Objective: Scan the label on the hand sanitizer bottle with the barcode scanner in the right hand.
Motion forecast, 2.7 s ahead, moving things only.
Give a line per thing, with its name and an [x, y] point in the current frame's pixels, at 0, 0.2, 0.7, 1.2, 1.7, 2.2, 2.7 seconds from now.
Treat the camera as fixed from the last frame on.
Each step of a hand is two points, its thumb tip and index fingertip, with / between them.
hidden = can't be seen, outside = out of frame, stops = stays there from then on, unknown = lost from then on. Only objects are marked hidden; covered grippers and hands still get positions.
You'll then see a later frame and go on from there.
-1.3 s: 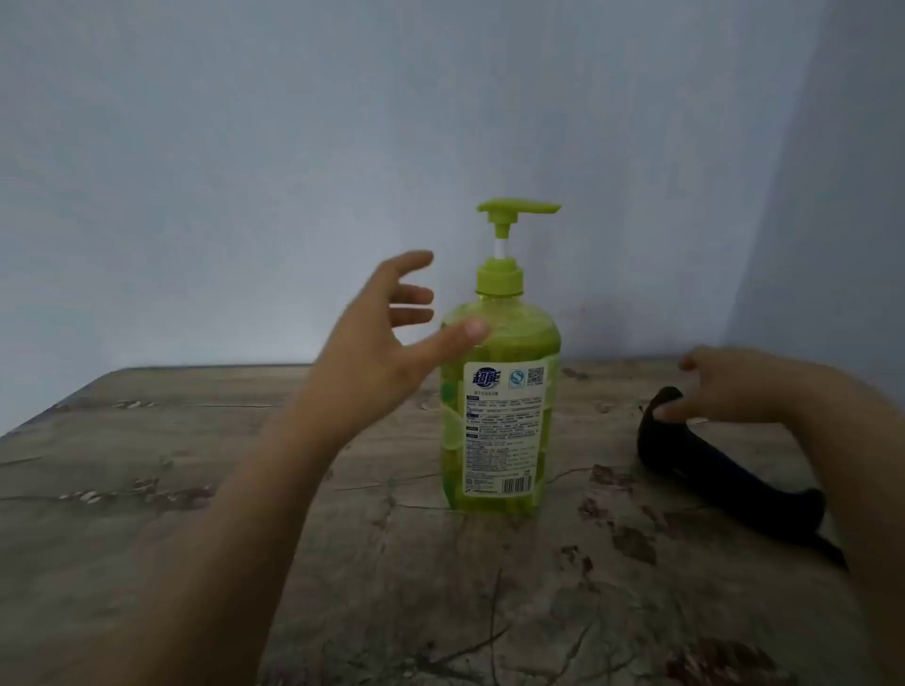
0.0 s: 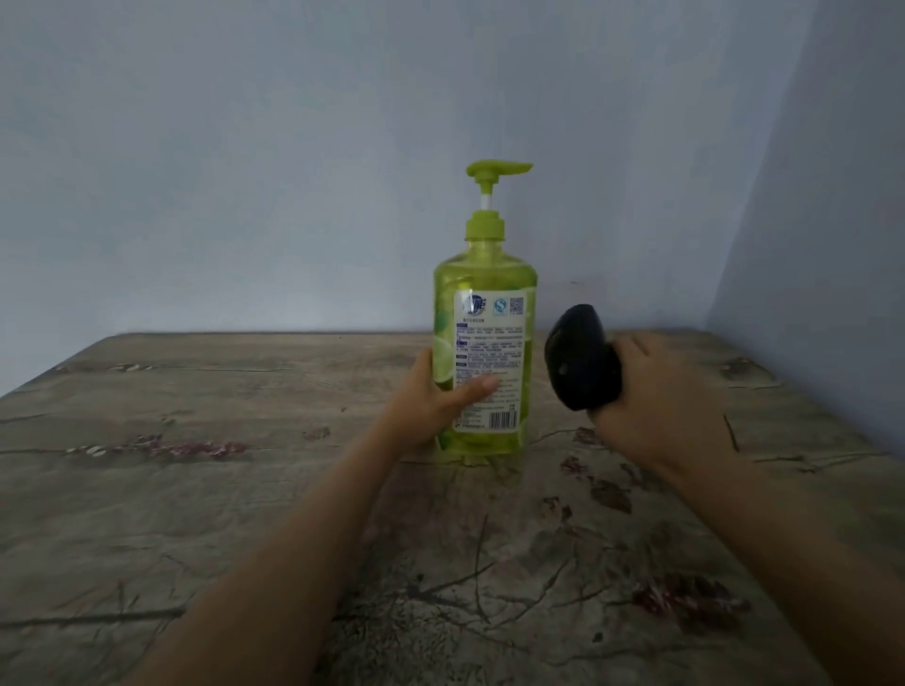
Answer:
black corded barcode scanner: [605, 373] [573, 430] [553, 456] [552, 457] [549, 463] [615, 395] [634, 410]
left hand: [504, 385]/[477, 357] [502, 374]/[487, 353] [493, 375]/[485, 349] [495, 379]/[482, 352] [494, 385]/[476, 355] [512, 392]/[473, 357] [514, 411]/[466, 364]
right hand: [595, 392]/[602, 372] [568, 454]/[569, 422] [543, 462]/[531, 434] [540, 466]/[530, 435] [538, 469]/[526, 436] [590, 411]/[603, 361] [630, 425]/[636, 363]

